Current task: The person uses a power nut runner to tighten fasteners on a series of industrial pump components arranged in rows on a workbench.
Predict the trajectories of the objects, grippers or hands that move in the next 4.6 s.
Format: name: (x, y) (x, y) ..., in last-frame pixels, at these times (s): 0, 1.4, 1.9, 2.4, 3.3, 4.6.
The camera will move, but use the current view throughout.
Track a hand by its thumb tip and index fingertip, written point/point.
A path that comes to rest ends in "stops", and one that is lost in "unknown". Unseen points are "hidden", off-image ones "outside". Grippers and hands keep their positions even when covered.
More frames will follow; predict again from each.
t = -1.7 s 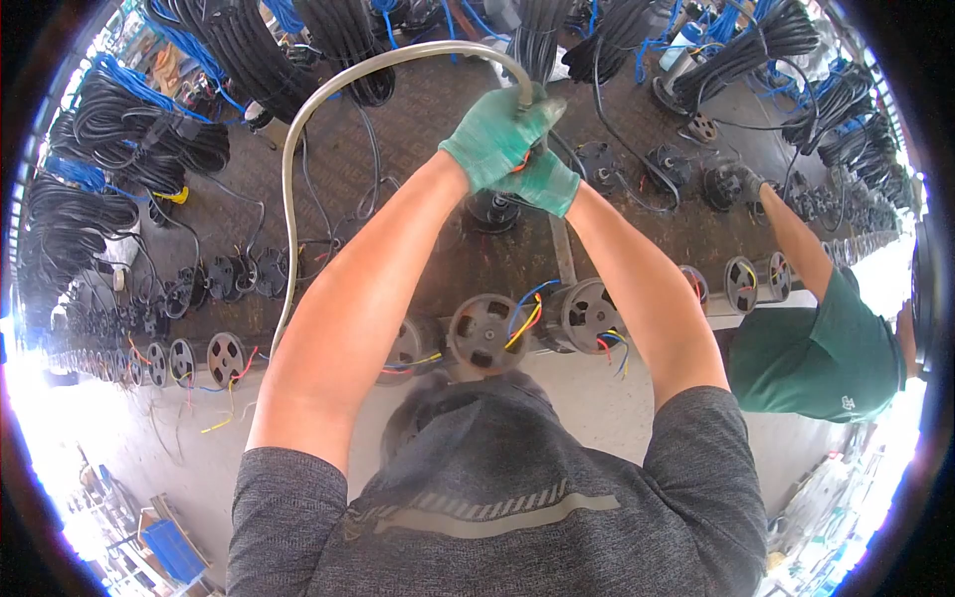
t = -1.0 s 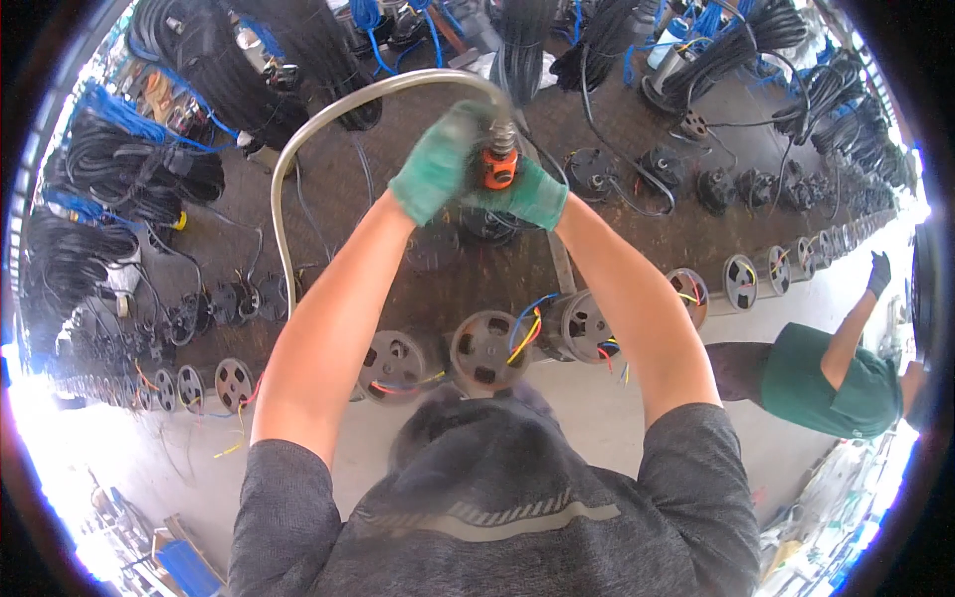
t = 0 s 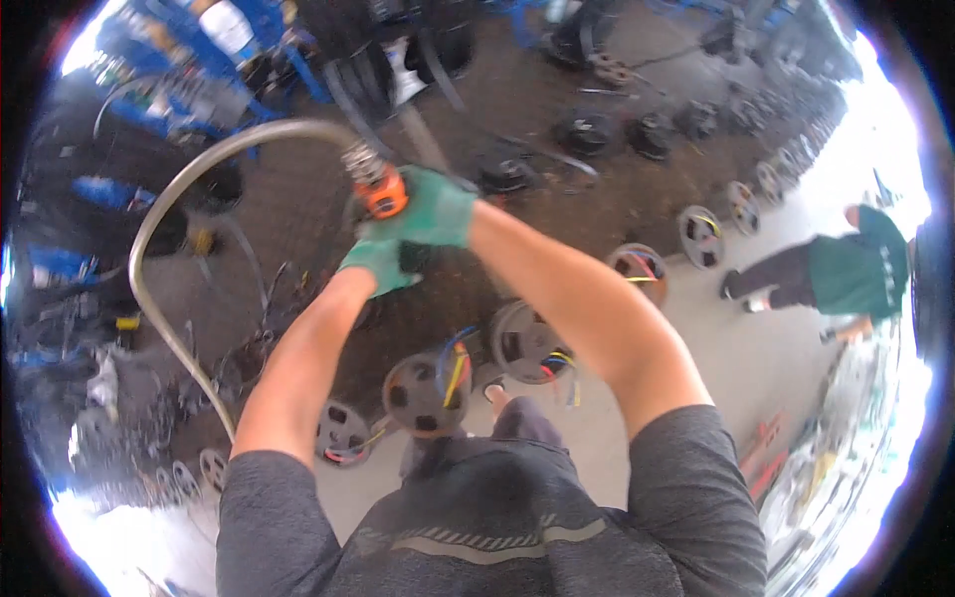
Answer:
orange pneumatic nut runner with hose: (382, 194) (428, 212) (416, 169) (607, 100) (536, 93) (494, 120)
black round pump cover: (406, 260) (424, 249) (409, 253) stops
black round pump cover: (504, 172) (504, 172) (504, 172) (504, 172) (514, 165) (533, 205)
left hand: (410, 273)/(412, 235) (419, 274)/(417, 231) (416, 277)/(406, 254) (434, 284)/(417, 237) (499, 185)/(487, 152) (524, 216)/(523, 196)
right hand: (368, 236)/(367, 213) (390, 242)/(388, 216) (371, 217)/(370, 188) (520, 148)/(517, 103) (508, 121)/(503, 109) (495, 164)/(492, 153)

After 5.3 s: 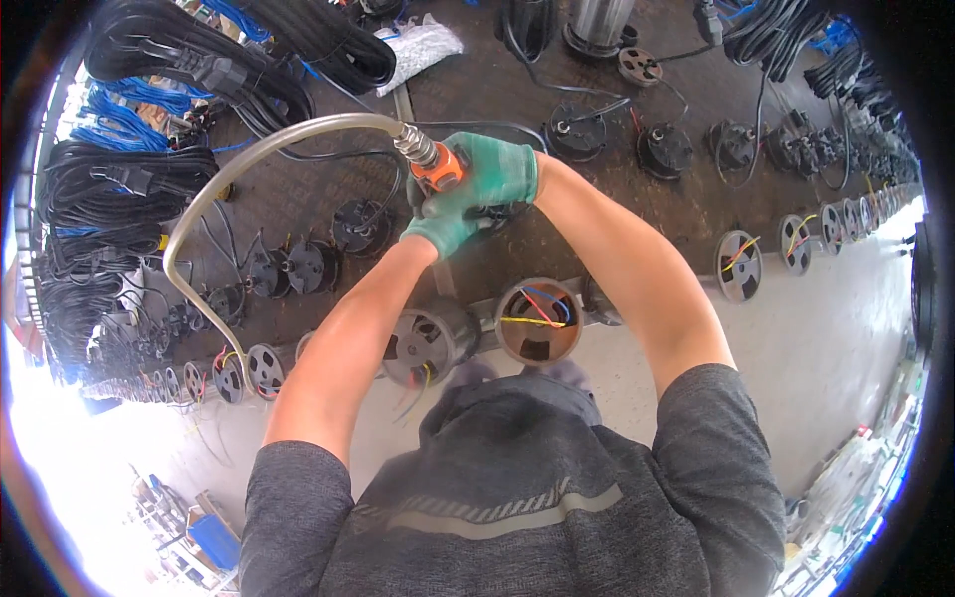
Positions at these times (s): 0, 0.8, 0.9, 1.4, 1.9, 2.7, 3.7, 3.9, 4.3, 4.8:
orange pneumatic nut runner with hose: (437, 169) (447, 170) (453, 171) (493, 156) (476, 151) (433, 168) (469, 148) (455, 150) (439, 171) (430, 183)
left hand: (483, 222)/(479, 194) (275, 267)/(224, 239) (205, 388)/(156, 349) (285, 490)/(256, 447) (263, 342)/(294, 283) (450, 186)/(418, 156) (471, 160)/(448, 142) (464, 161)/(440, 145) (428, 251)/(420, 241) (466, 210)/(445, 193)
right hand: (433, 216)/(415, 203) (434, 217)/(420, 190) (436, 214)/(426, 188) (471, 198)/(462, 175) (457, 190)/(442, 167) (425, 211)/(406, 185) (454, 163)/(441, 147) (440, 202)/(428, 180) (429, 224)/(416, 197) (430, 230)/(415, 198)

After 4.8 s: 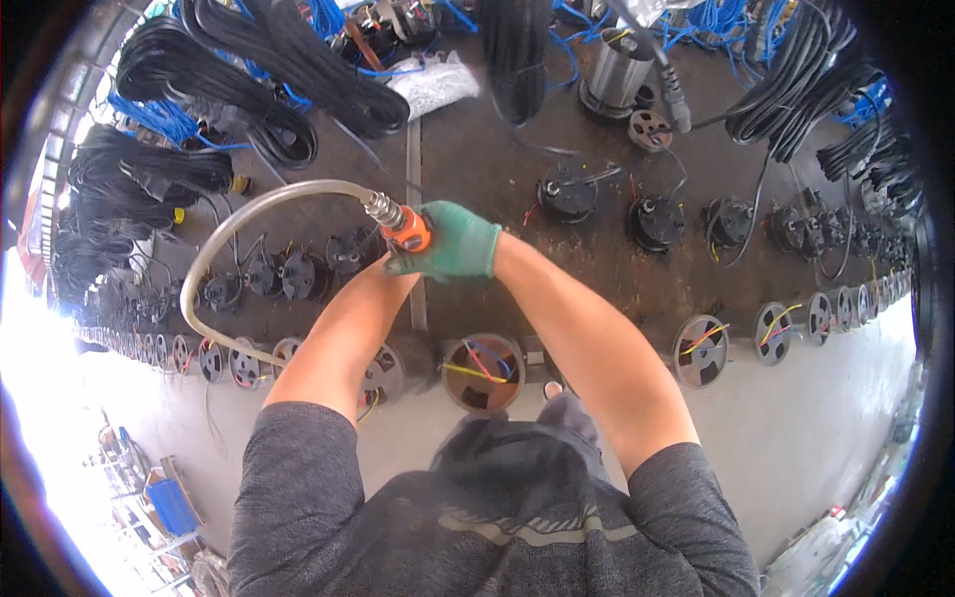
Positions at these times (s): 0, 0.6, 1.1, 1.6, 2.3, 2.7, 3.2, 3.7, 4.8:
orange pneumatic nut runner with hose: (406, 231) (448, 187) (447, 192) (511, 263) (486, 168) (610, 126) (661, 143) (654, 140) (542, 166)
black round pump cover: (569, 196) (569, 196) (569, 196) (569, 196) (569, 196) (569, 196) (574, 199) (574, 223) (572, 229)
left hand: (453, 252)/(438, 231) (484, 288)/(459, 222) (483, 285)/(461, 229) (482, 285)/(464, 224) (479, 270)/(456, 234) (539, 260)/(524, 232) (565, 198)/(564, 177) (555, 222)/(569, 184) (552, 218)/(546, 197)
right hand: (397, 275)/(393, 241) (428, 230)/(419, 209) (431, 232)/(424, 211) (484, 268)/(468, 246) (431, 207)/(445, 185) (516, 137)/(528, 111) (597, 149)/(614, 142) (597, 168)/(607, 151) (524, 209)/(514, 182)

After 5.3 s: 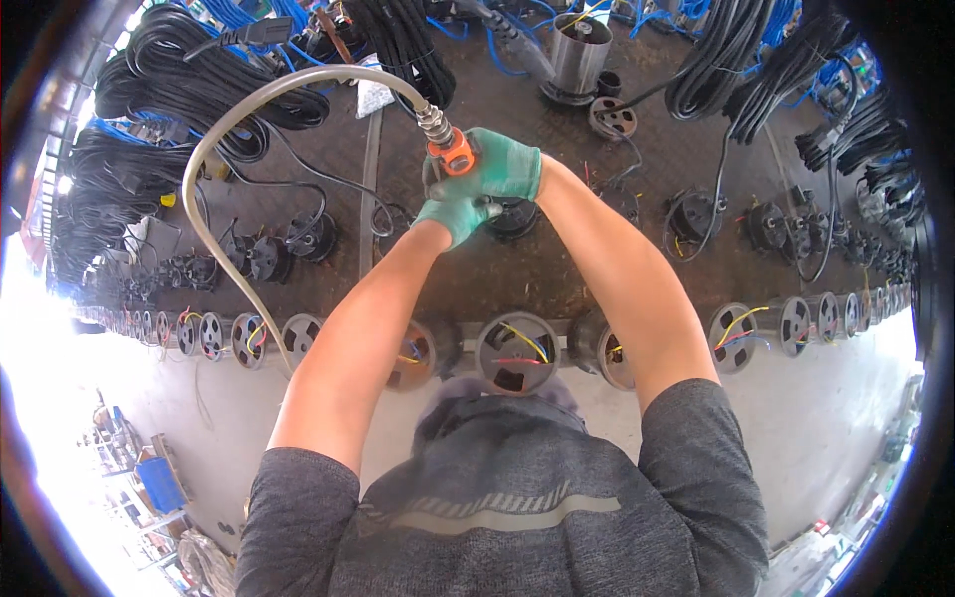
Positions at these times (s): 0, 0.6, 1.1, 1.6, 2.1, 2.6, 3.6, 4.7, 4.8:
orange pneumatic nut runner with hose: (452, 154) (466, 154) (461, 150) (462, 146) (474, 127) (500, 123) (477, 127) (461, 156) (459, 157)
left hand: (488, 214)/(487, 188) (488, 131)/(476, 121) (475, 108)/(472, 118) (475, 108)/(474, 116) (489, 115)/(489, 122) (502, 116)/(498, 118) (493, 118)/(489, 121) (456, 181)/(432, 181) (455, 222)/(433, 224)
right hand: (438, 197)/(432, 182) (440, 187)/(431, 155) (429, 186)/(418, 127) (430, 184)/(429, 117) (458, 164)/(448, 139) (477, 156)/(472, 139) (460, 159)/(455, 134) (438, 188)/(434, 163) (433, 194)/(434, 172)

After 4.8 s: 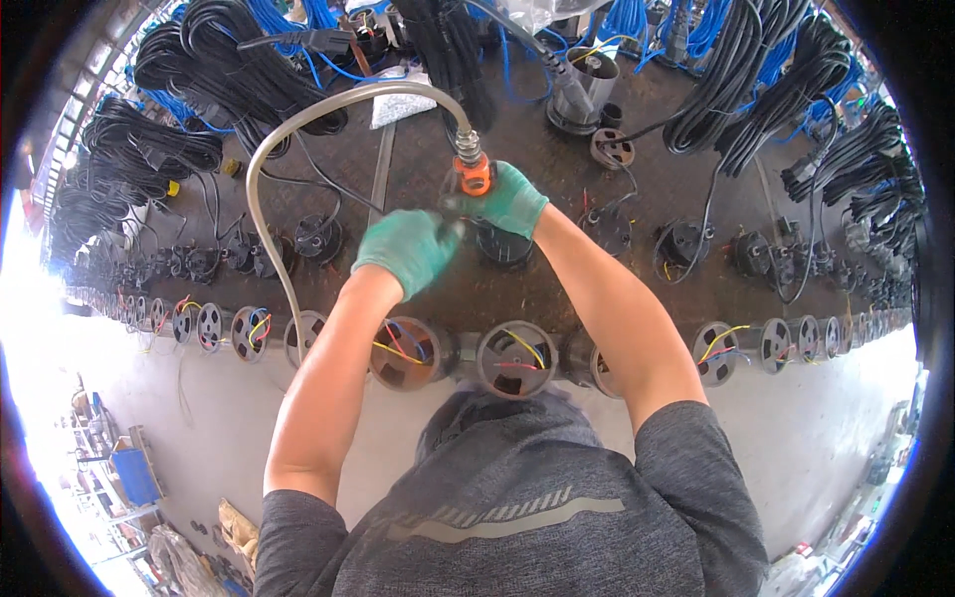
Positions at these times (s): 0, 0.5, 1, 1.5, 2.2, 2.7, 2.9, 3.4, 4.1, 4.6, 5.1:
orange pneumatic nut runner with hose: (473, 175) (463, 177) (487, 179) (475, 174) (490, 147) (470, 96) (506, 94) (590, 293) (586, 329) stops
black round pump cover: (504, 243) (504, 247) (505, 250) (501, 238) (495, 227) (496, 223) (496, 223) (497, 231) stops
left hand: (467, 233)/(444, 234) (513, 277)/(514, 273) (490, 264)/(502, 259) (499, 273)/(503, 261) (495, 275)/(501, 260) (507, 262)/(509, 244) (512, 266)/(510, 247) (469, 211)/(452, 213) (438, 212)/(441, 201) (485, 211)/(482, 201) (507, 209)/(488, 200)
right hand: (447, 207)/(448, 187) (433, 201)/(441, 173) (450, 208)/(457, 184) (446, 209)/(451, 190) (453, 175)/(466, 170) (401, 143)/(429, 110) (444, 123)/(470, 111) (564, 332)/(581, 305) (575, 361)/(581, 350) stops

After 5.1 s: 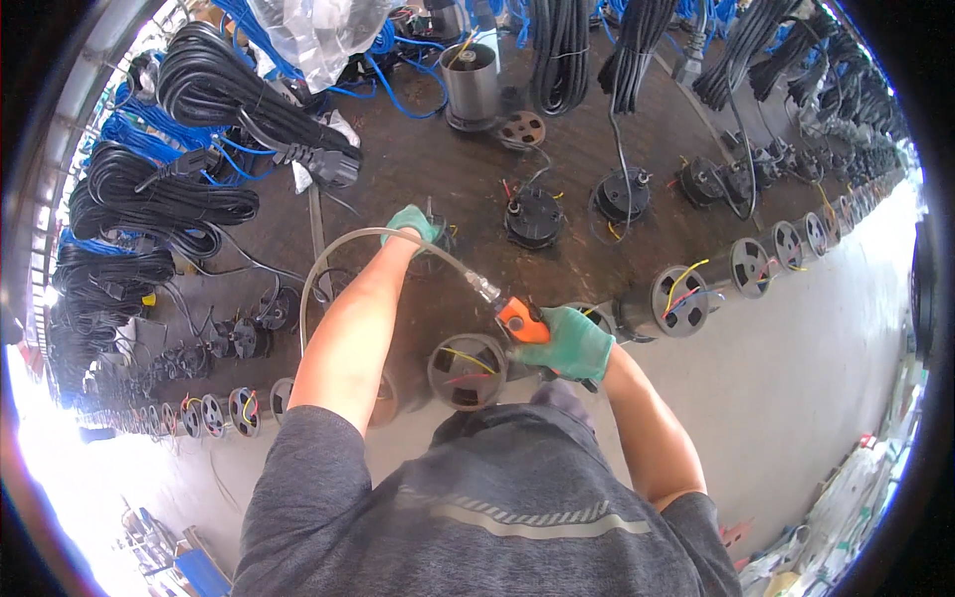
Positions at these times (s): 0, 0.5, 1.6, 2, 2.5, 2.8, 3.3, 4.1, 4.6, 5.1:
orange pneumatic nut runner with hose: (521, 322) (533, 306) (523, 234) (522, 209) (470, 156) (445, 144) (423, 147) (444, 161) (468, 152) (475, 194)
left hand: (437, 227)/(418, 224) (395, 256)/(402, 251) (445, 395)/(459, 360) (475, 353)/(488, 319) (503, 181)/(510, 165) (506, 189)/(507, 174) (497, 196)/(485, 186) (521, 194)/(504, 189) (512, 232)/(505, 218) (462, 243)/(457, 213)
right hand: (515, 355)/(525, 342) (519, 341)/(528, 328) (499, 209)/(483, 223) (485, 223)/(471, 210) (462, 207)/(441, 167) (447, 184)/(432, 156) (438, 183)/(421, 159) (469, 189)/(447, 181) (476, 196)/(457, 187) (482, 229)/(460, 216)

